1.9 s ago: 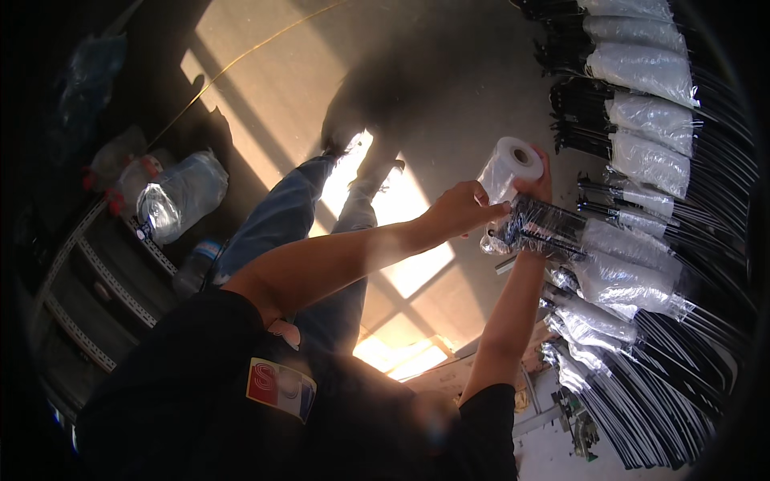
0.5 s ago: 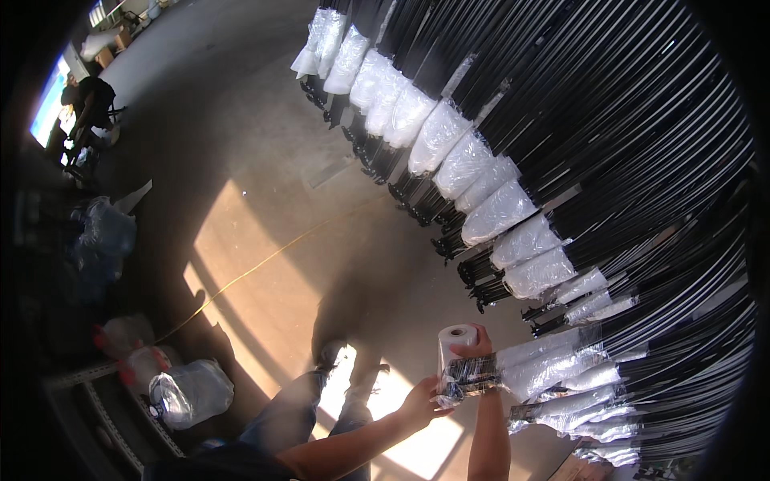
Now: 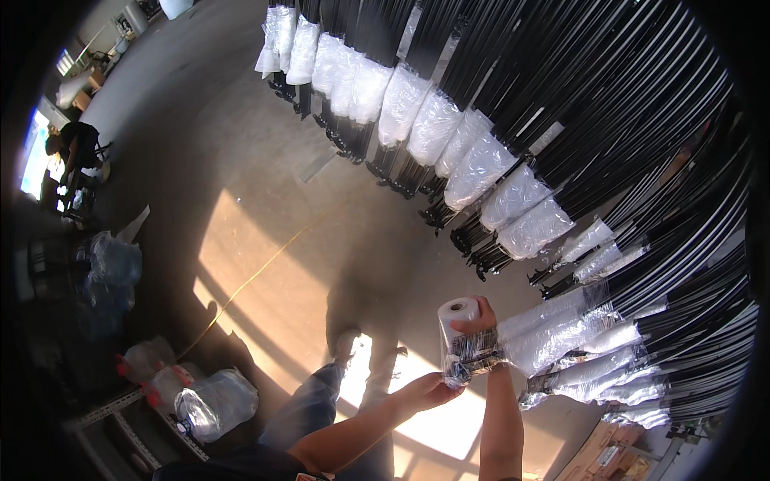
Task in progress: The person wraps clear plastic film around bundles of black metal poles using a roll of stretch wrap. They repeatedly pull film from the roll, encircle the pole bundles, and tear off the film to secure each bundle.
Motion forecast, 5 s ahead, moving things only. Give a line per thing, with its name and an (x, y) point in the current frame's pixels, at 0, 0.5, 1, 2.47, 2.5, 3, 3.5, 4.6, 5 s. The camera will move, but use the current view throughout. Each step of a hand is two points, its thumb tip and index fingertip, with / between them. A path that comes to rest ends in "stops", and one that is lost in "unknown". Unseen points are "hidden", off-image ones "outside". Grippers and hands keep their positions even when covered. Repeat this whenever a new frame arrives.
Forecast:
roll of clear stretch wrap: (458, 322) (473, 312) (467, 400) (397, 320) (399, 320) (421, 314) (418, 326) (322, 382) (354, 382)
black pole bundle with film-covered tip: (590, 315) (591, 302) (590, 297) (545, 267) (544, 267) (559, 281) (581, 297) (666, 249) (666, 249)
left hand: (454, 373)/(462, 372) (472, 372)/(470, 363) (473, 371)/(463, 326) (394, 319)/(384, 289) (398, 322)/(383, 287) (437, 336)/(410, 287) (432, 322)/(419, 303) (313, 365)/(340, 374) (341, 356)/(379, 375)
right hand: (451, 324)/(464, 301) (493, 316)/(498, 300) (493, 410)/(502, 373) (415, 334)/(443, 299) (418, 334)/(445, 298) (444, 334)/(461, 313) (455, 357)/(470, 332) (483, 377)/(493, 346) unknown

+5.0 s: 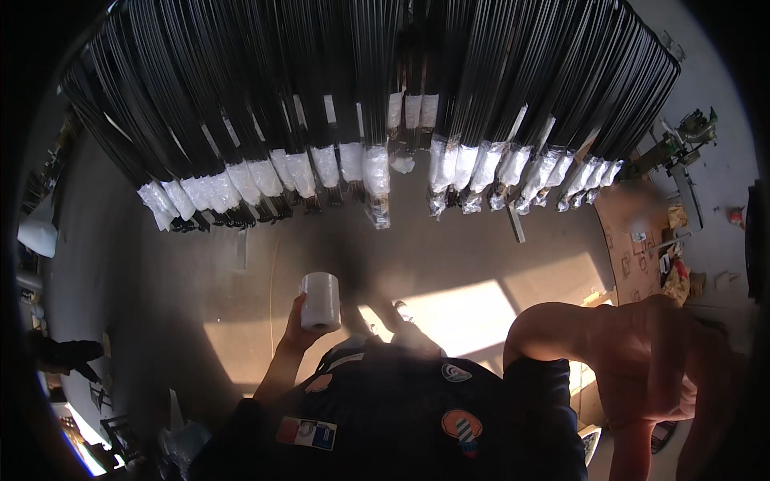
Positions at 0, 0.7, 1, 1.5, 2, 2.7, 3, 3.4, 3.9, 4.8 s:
roll of clear stretch wrap: (320, 302) (334, 280) (321, 272) (327, 256) (338, 274) (384, 218) (413, 155) (400, 168) (408, 169) (399, 158)
black pole bundle with film-covered tip: (374, 108) (374, 108) (374, 108) (374, 108) (374, 108) (374, 108) (374, 108) (371, 69) (375, 77) (343, 80)
black pole bundle with bare tip: (479, 108) (479, 108) (458, 100) (481, 101) (501, 80) (501, 62) (476, 61) stops
left hand: (299, 291)/(330, 291) (316, 268)/(340, 270) (299, 268)/(326, 264) (307, 249)/(327, 250) (324, 269)/(341, 266) (389, 220)/(377, 200) (416, 157)/(391, 131) (409, 177)/(381, 143) (413, 176)/(385, 142) (404, 155)/(381, 134)

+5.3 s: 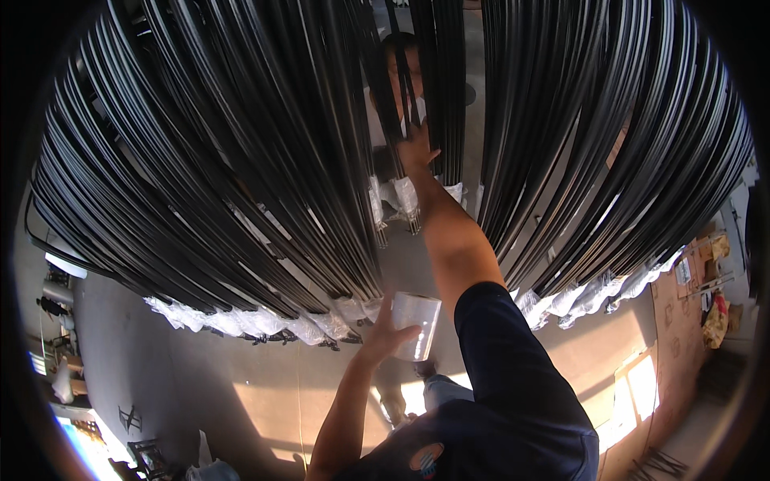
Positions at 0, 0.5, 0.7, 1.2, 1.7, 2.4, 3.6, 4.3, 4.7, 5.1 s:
roll of clear stretch wrap: (414, 326) (409, 323) (411, 324) (411, 324) (418, 328) (394, 389) (351, 433) outside outside outside
left hand: (419, 330)/(391, 283) (416, 326)/(382, 285) (417, 327)/(382, 287) (416, 326)/(383, 285) (426, 332)/(389, 292) (398, 391)/(390, 361) (339, 437)/(356, 423) outside/(301, 478) unknown
right hand: (399, 139)/(415, 120) (401, 134)/(411, 123) (403, 133)/(410, 127) (411, 131)/(416, 131) (410, 124)/(413, 127) (518, 289)/(544, 272) (448, 394)/(451, 376) unknown

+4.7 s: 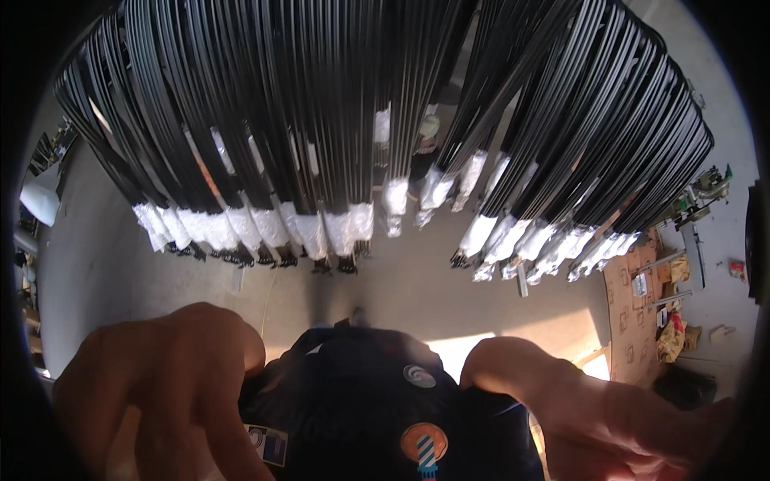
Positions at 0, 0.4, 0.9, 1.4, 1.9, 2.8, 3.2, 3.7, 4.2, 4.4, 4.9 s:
roll of clear stretch wrap: (263, 387) (201, 426) (279, 210) (332, 210) (309, 254) (293, 260) (319, 272) (349, 268) stops
black pole bundle with film-covered tip: (404, 126) (404, 126) (389, 156) (377, 149) (383, 137) (381, 129) (392, 140) (387, 143) (395, 128) (385, 129) (388, 159)
left hand: (116, 469)/(103, 458) (79, 374)/(69, 372) (269, 185)/(314, 179) (328, 188)/(368, 190) (302, 235)/(342, 238) (298, 240)/(327, 240) (328, 258)/(352, 262) (356, 259)/(379, 264) (364, 262)/(383, 266) (357, 261)/(378, 266) (358, 258)/(385, 266)

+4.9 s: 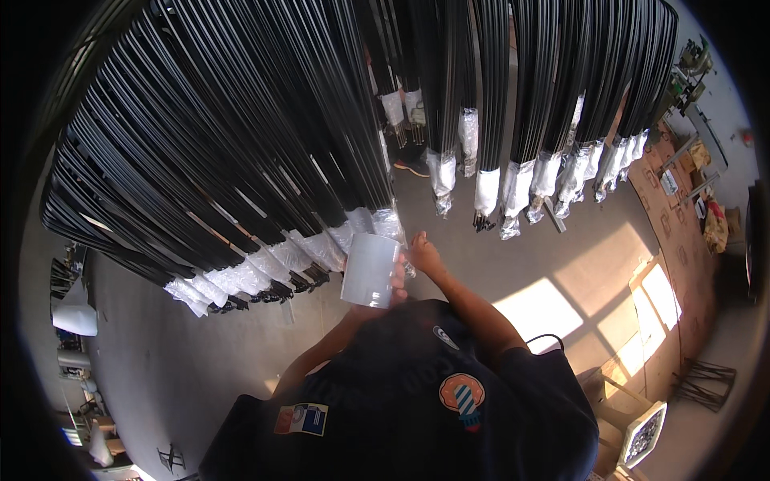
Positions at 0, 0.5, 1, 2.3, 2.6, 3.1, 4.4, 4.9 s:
roll of clear stretch wrap: (371, 271) (344, 283) (331, 289) (327, 312) (327, 306) (350, 261) (288, 205) (369, 261)
black pole bundle with film-covered tip: (365, 156) (366, 173) (379, 166) (372, 99) (378, 90) (416, 131) (396, 131) (412, 151)
left hand: (374, 258)/(401, 256) (346, 271)/(371, 264) (327, 280)/(359, 270) (295, 310)/(339, 287) (299, 302)/(341, 286) (311, 255)/(368, 218) (258, 218)/(290, 176) (338, 260)/(376, 233)
right hand: (400, 250)/(415, 238) (384, 243)/(387, 219) (407, 245)/(402, 219) (355, 140)/(347, 152) (352, 130)/(346, 141) (371, 121)/(364, 148) (373, 111)/(364, 151) (402, 163)/(377, 194)

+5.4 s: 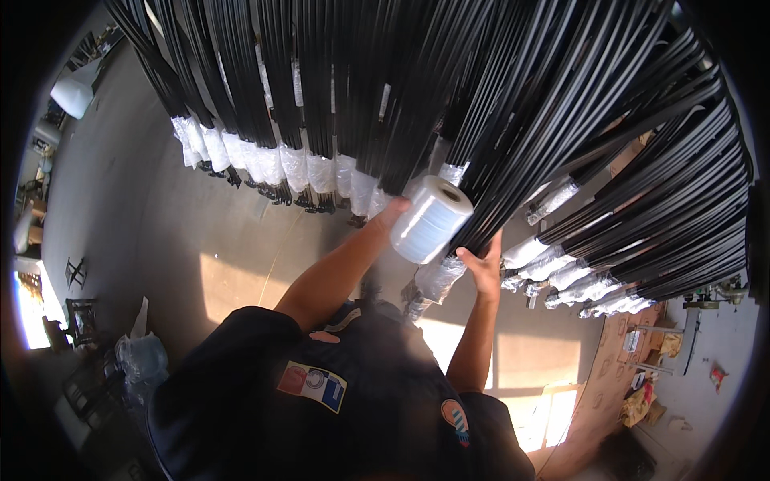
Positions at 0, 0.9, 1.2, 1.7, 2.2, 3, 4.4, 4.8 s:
roll of clear stretch wrap: (431, 220) (442, 232) (416, 213) (409, 230) (396, 235) (452, 296) (492, 207) (487, 202)
black pole bundle with film-covered tip: (511, 180) (546, 197) (485, 201) (480, 211) (473, 185) (464, 185) (474, 164) (482, 153)
left hand: (403, 203)/(442, 206) (422, 211)/(454, 211) (387, 192)/(425, 198) (384, 210)/(411, 217) (388, 226)/(404, 226) (436, 275)/(440, 257) (436, 195)/(441, 199) (436, 179)/(438, 172)
right hand: (459, 248)/(479, 219) (463, 261)/(494, 254) (487, 241)/(470, 230) (458, 229)/(444, 231) (461, 207)/(448, 202) (453, 322)/(468, 271) (479, 210)/(508, 192) (475, 208)/(499, 184)

